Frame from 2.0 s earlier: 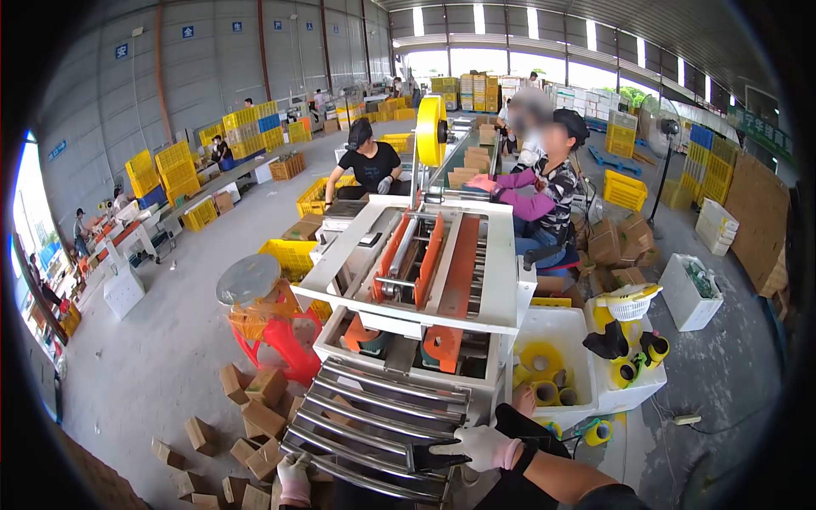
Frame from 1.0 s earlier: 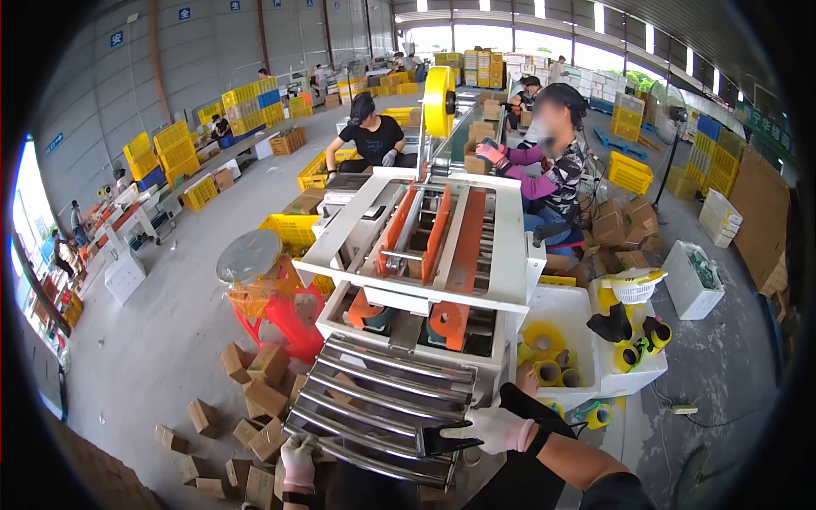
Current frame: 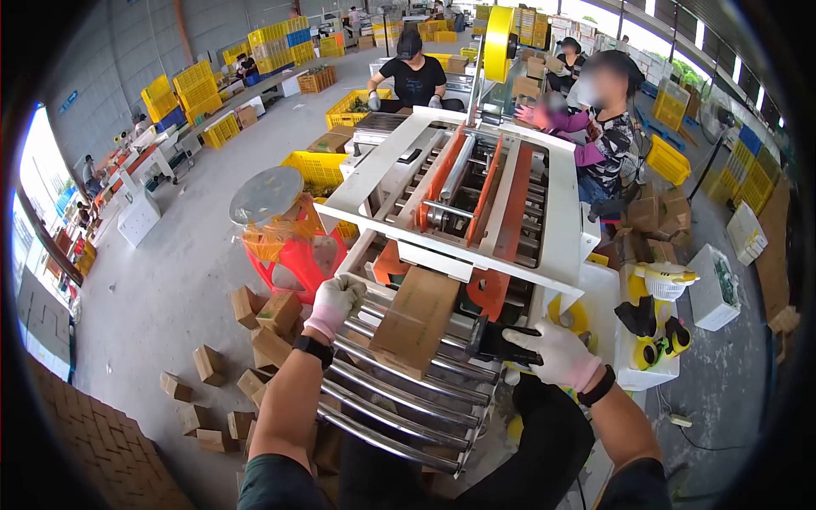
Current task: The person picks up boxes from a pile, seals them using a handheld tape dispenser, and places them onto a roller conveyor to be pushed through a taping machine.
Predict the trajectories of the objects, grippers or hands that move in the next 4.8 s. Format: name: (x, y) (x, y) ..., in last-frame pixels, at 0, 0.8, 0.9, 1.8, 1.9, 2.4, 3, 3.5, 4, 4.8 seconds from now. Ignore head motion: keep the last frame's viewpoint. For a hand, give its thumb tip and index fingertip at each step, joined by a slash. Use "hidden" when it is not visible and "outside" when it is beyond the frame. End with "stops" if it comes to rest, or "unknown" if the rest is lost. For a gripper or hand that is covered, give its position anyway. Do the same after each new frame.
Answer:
black handheld tape dispenser: (502, 342) (445, 416) (442, 418) (451, 462) (458, 466) (461, 464) (536, 393) (448, 366) (438, 424) (458, 484)
small brown cardboard box: (416, 319) (392, 414) (397, 414) (225, 479) (199, 479) (199, 479) hidden hidden hidden hidden
small brown cardboard box: hidden hidden hidden hidden hidden (406, 363) (406, 363) (394, 347) (384, 423) hidden
left hand: (358, 292)/(364, 293) (401, 392)/(360, 353) (421, 404)/(367, 356) (385, 443)/(424, 454) (405, 449)/(432, 455) (424, 448)/(431, 452) (318, 317)/(324, 318) (376, 344)/(382, 342) (408, 412)/(366, 359) (398, 452)/(422, 451)
right hand: (532, 363)/(503, 335) (476, 431)/(438, 413) (472, 433)/(437, 411) (482, 472)/(457, 456) (487, 473)/(463, 460) (501, 473)/(462, 461) (563, 409)/(537, 390) (483, 378)/(448, 360) (462, 428)/(424, 406) (492, 482)/(450, 476)

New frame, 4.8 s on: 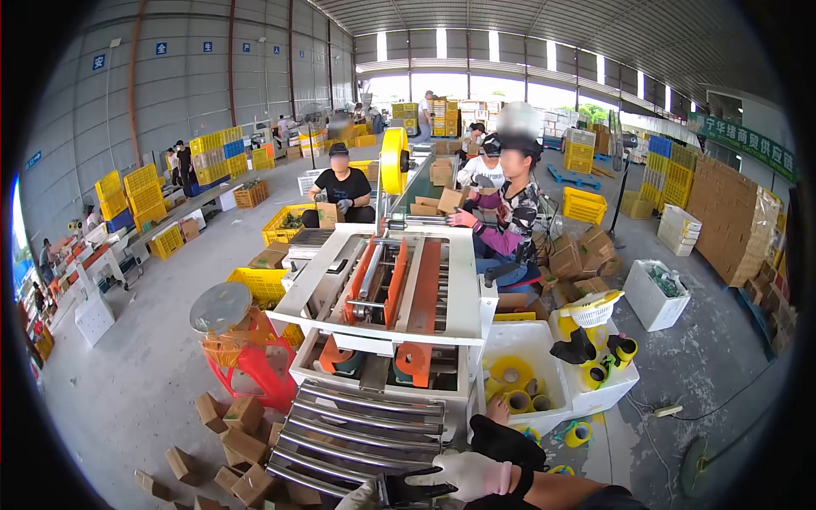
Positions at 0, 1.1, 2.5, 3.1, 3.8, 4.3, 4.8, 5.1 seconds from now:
black handheld tape dispenser: (413, 490) (412, 493) (446, 458) (443, 448) (418, 438) (425, 443) (424, 402) (398, 397)
small brown cardboard box: hidden hidden hidden hidden hidden (369, 358) (369, 358) (358, 392)
left hand: (364, 484)/(385, 482) (383, 493)/(395, 490) (326, 460)/(330, 459) (334, 451)/(337, 452) (321, 446)/(324, 447) (315, 450)/(318, 451) (311, 381)/(316, 382) (333, 391)/(335, 391)
right hand: (445, 488)/(401, 480) (448, 489)/(404, 487) (471, 460)/(442, 455) (469, 444)/(436, 443) (446, 430)/(410, 432) (454, 438)/(419, 439) (459, 411)/(424, 399) (430, 405)/(398, 391)

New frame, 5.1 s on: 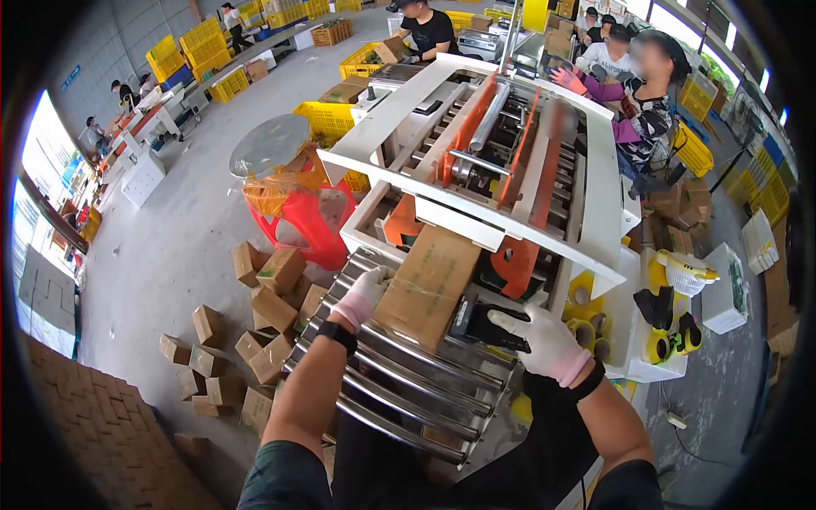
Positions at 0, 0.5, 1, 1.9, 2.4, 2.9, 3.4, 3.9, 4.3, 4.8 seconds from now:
black handheld tape dispenser: (487, 325) (478, 346) (481, 345) (468, 453) (458, 449) (531, 402) (501, 331) (471, 350) (500, 370) (476, 381)
small brown cardboard box: hidden hidden hidden hidden hidden (456, 283) (421, 302) (414, 327) (417, 326) (411, 330)
left hand: (392, 280)/(396, 279) (438, 314)/(398, 267) (459, 324)/(404, 266) (418, 420)/(444, 420) (415, 423)/(420, 423) (313, 333)/(322, 338) (378, 279)/(385, 276) (426, 311)/(385, 262) (441, 331)/(393, 275) (443, 347)/(396, 276)
right hand: (525, 348)/(492, 319) (513, 364)/(482, 340) (510, 363)/(479, 338) (502, 453)/(465, 449) (498, 446)/(454, 444) (561, 416)/(532, 406) (531, 354)/(505, 327) (502, 375)/(474, 350) (522, 400)/(506, 366) (493, 386)/(458, 356)

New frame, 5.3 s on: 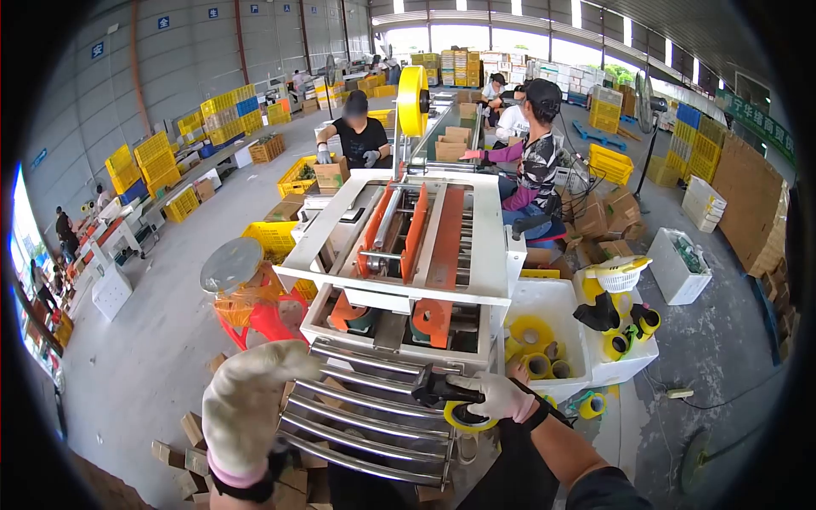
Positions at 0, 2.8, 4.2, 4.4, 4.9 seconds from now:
black handheld tape dispenser: (453, 395) (449, 408) (478, 409) (469, 419) (461, 420)
left hand: (217, 411)/(267, 363) outside (295, 413)/(297, 415) (296, 415)/(298, 418) (280, 410)/(283, 413)
right hand: (468, 409)/(448, 378) (466, 414)/(451, 385) (505, 412)/(471, 405) (497, 417)/(460, 412) (489, 420)/(453, 415)

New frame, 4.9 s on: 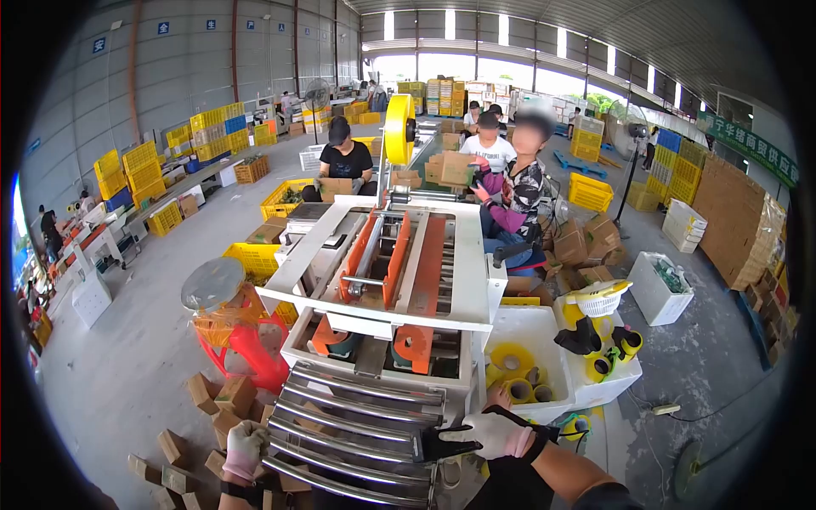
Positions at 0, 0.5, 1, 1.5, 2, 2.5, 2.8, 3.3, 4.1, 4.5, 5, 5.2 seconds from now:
black handheld tape dispenser: (446, 442) (467, 406) (424, 389) (390, 417) (413, 433) (383, 467) (394, 436) (361, 438) (381, 436) (419, 445) (441, 443) (482, 411)
small brown cardboard box: hidden (341, 359) (341, 359) (331, 392) (355, 425) (289, 467) (308, 429) (315, 428) (198, 466) outside stops
left hand: (261, 431)/(265, 434) (266, 370)/(272, 370) (312, 380)/(315, 379) (329, 390)/(312, 376) (352, 432)/(310, 382) (290, 468)/(241, 423) (321, 428)/(274, 384) (328, 439)/(276, 390) (217, 470)/(163, 429) (324, 453)/(379, 464) (329, 441)/(333, 439) (274, 398)/(279, 399)
right hand: (474, 442)/(438, 437) (499, 416)/(466, 400) (453, 394)/(421, 384) (419, 422)/(388, 412) (435, 433)/(396, 418) (420, 465)/(375, 459) (431, 437)/(395, 433) (386, 443)/(363, 433) (407, 439)/(370, 422) (454, 455)/(416, 433) (488, 443)/(445, 437) (508, 416)/(481, 407)

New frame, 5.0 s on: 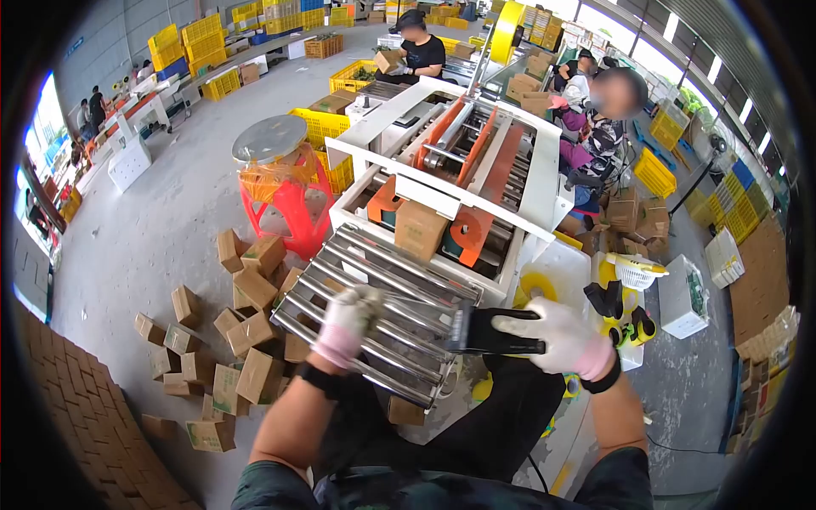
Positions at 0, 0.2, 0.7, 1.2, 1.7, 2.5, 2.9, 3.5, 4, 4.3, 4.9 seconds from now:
black handheld tape dispenser: (491, 331) (534, 312) (444, 272) (424, 293) (464, 323) (452, 336) (463, 332) (491, 339) (518, 296) (490, 276) (439, 282)
small brown cardboard box: (420, 229) (420, 229) (396, 264) (384, 275) (273, 306) (225, 311) stops
left hand: (371, 304)/(376, 301) (323, 247)/(328, 249) (371, 267)/(370, 262) (401, 277)/(371, 232) (303, 312)/(274, 269) (409, 327)/(422, 331) (410, 322)/(429, 327) (333, 306)/(334, 307) (323, 204)/(326, 208) (339, 220)/(344, 223) (403, 254)/(378, 217)
right hand: (532, 347)/(499, 324) (555, 327)/(537, 307) (475, 286)/(445, 268) (451, 311)/(422, 291) (481, 339)/(464, 304) (476, 356)/(459, 324) (479, 353)/(466, 321) (523, 353)/(494, 337) (542, 317)/(521, 292) (508, 294)/(488, 273) (461, 296)/(433, 279)

